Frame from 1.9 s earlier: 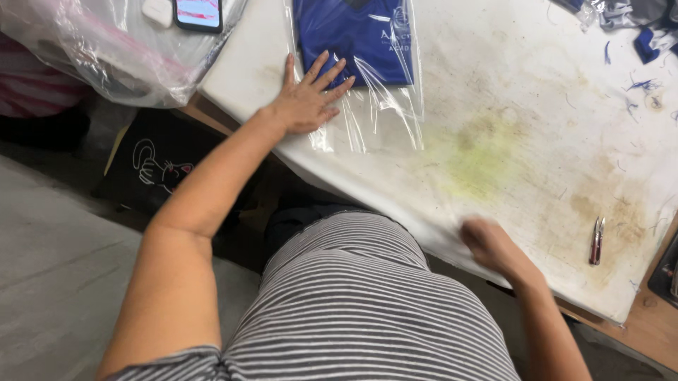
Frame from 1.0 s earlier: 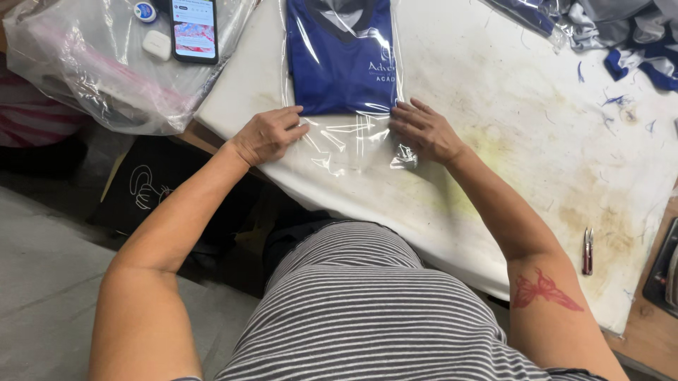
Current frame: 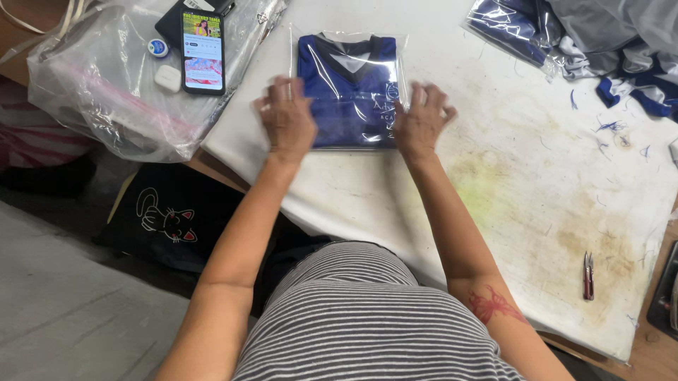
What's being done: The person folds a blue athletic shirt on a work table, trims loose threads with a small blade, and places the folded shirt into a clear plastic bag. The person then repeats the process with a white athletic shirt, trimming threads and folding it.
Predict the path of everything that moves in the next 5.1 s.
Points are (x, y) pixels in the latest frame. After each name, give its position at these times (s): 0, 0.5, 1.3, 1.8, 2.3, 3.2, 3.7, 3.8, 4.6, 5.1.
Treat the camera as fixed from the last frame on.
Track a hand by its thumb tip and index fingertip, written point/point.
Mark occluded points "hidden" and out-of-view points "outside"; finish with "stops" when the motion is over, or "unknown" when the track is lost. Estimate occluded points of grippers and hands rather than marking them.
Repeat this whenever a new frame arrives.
blue shirt in clear plastic bag: (349, 91) (350, 93) (346, 135) (424, 30) outside hidden hidden hidden hidden hidden
white athletic shirt with navy trim: hidden hidden outside outside outside outside (401, 123) stops
red thread snips: (588, 277) (588, 277) (588, 277) (588, 277) (588, 277) (585, 271) (540, 239) (493, 215) (439, 192) (446, 201)
left hand: (313, 100)/(301, 83) (359, 86)/(353, 57) (316, 135)/(317, 128) unknown
right hand: (390, 101)/(408, 77) (356, 82)/(357, 49) (420, 141)/(430, 141) (456, 165)/(459, 166) (456, 169)/(459, 170) (565, 257)/(598, 258) (531, 258)/(541, 245) (489, 240)/(495, 222) (430, 190)/(427, 183) (436, 202)/(443, 202)

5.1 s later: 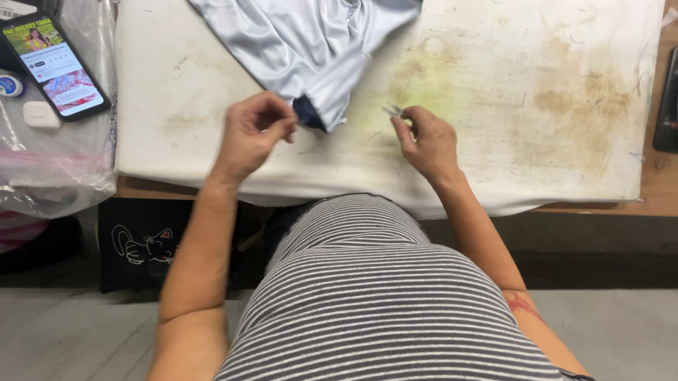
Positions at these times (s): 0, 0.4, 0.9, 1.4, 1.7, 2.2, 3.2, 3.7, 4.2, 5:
white athletic shirt with navy trim: (312, 42) (303, 32) (303, 9) (306, 34) (308, 36) (313, 43) (312, 45) (303, 31) outside (395, 72)
red thread snips: (396, 113) (353, 106) (334, 86) (342, 129) (346, 117) (342, 127) (330, 125) (387, 23) (391, 66) (397, 127)
left hand: (302, 119)/(299, 120) (305, 75)/(301, 82) (315, 49)/(309, 57) (294, 141)/(308, 121) (309, 144)/(316, 121) (317, 133)/(314, 131) (305, 113)/(304, 111) (328, 111)/(315, 108) outside (299, 131)/(300, 110)
right hand: (390, 118)/(399, 114) (345, 114)/(355, 103) (331, 92)/(339, 85) (323, 144)/(326, 130) (333, 124)/(333, 123) (336, 134)/(340, 133) (331, 131)/(349, 130) (387, 19)/(391, 1) outside (393, 123)/(404, 127)

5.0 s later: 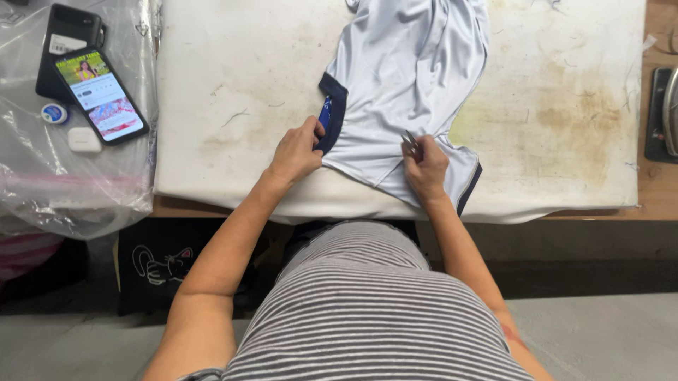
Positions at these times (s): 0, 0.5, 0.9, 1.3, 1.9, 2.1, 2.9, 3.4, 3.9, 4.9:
white athletic shirt with navy trim: (408, 95) (407, 81) (406, 94) (409, 93) (414, 102) (416, 90) (421, 72) (418, 70) (411, 88) (442, 47)
red thread snips: (412, 145) (446, 147) (451, 143) (444, 144) (437, 137) (384, 118) (394, 117) (382, 113) (423, 148) (542, 109)
left hand: (318, 151)/(320, 131) (331, 151)/(325, 135) (334, 149)/(327, 142) (344, 95)/(352, 91) (358, 121)/(362, 109) (359, 115)/(364, 104) (371, 109)/(379, 106) (366, 109)/(375, 106) (308, 155)/(314, 124) (268, 65)/(277, 56)
right hand: (407, 141)/(416, 145) (435, 136)/(431, 146) (439, 133)/(435, 144) (432, 133)/(431, 145) (421, 131)/(424, 140) (391, 125)/(394, 130) (389, 116)/(384, 125) (389, 111)/(382, 125) (414, 151)/(430, 148) (541, 112)/(540, 104)

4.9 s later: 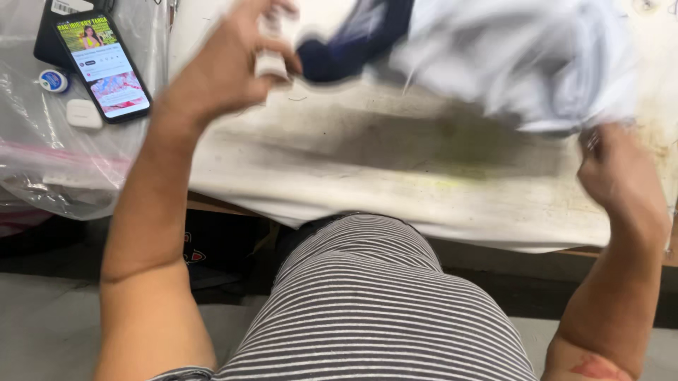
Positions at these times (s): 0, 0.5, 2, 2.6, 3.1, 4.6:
white athletic shirt with navy trim: (498, 58) (485, 102) (487, 103) (484, 106) (490, 107) (493, 114)
red thread snips: (591, 138) (405, 105) (365, 129) (357, 190) hidden (358, 146)
left hand: (298, 59)/(310, 50) (322, 126)/(302, 91) (315, 138)/(305, 132) (329, 131)/(332, 135) (339, 146)/(333, 133) (332, 142)/(327, 133)
right hand: (589, 141)/(589, 132) (392, 112)/(404, 90) (363, 137)/(359, 121) (363, 175)/(359, 169) (371, 155)/(372, 156) (357, 151)/(366, 154)

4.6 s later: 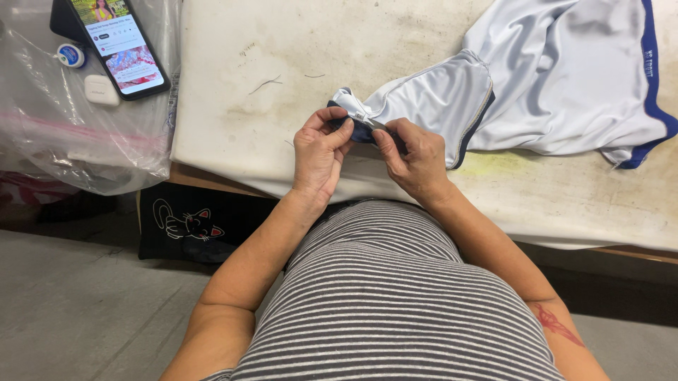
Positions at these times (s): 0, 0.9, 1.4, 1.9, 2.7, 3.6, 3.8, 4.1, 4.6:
red thread snips: (376, 126) (384, 110) (372, 126) (415, 102) (480, 65) (476, 37) (459, 43) hidden hidden
left hand: (349, 121)/(344, 112) (350, 125)/(351, 113) (357, 128)/(354, 107) (347, 114)/(339, 85) (382, 138)/(391, 125) (397, 140)/(420, 130) (382, 116)/(399, 91) (387, 124)/(401, 85) (388, 124)/(404, 86)
right hand: (374, 132)/(384, 134) (373, 121)/(382, 120) (376, 125)/(388, 134) (409, 107)/(412, 115) (455, 72)/(457, 76) (438, 52)/(446, 61) (462, 55)/(443, 70) (407, 107)/(409, 128) (406, 106)/(406, 126)

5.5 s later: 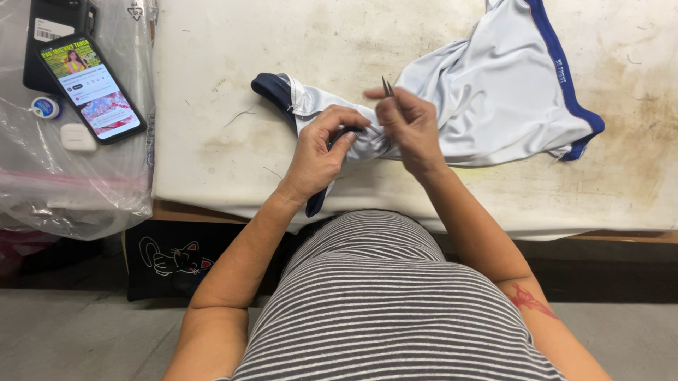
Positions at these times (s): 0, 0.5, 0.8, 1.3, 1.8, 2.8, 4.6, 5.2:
white athletic shirt with navy trim: (477, 104) (476, 101) (474, 103) (473, 101) (473, 102) (471, 103) (476, 98) (451, 105)
red thread snips: (389, 92) (382, 107) (379, 115) (373, 129) (380, 118) (368, 137) hidden (512, 101)
left hand: (356, 137)/(366, 124) (354, 135)/(364, 109) (357, 138)/(369, 111) (352, 134)/(348, 92) (348, 133)/(332, 81) (343, 135)/(329, 77) (257, 12)/outside (349, 163)/(333, 141)
right hand: (386, 102)/(373, 103) (372, 120)/(372, 138) (370, 121)/(374, 138) (373, 132)/(379, 130) (377, 119)/(382, 125) (365, 141)/(381, 144) (677, 38)/outside (513, 101)/(523, 90)

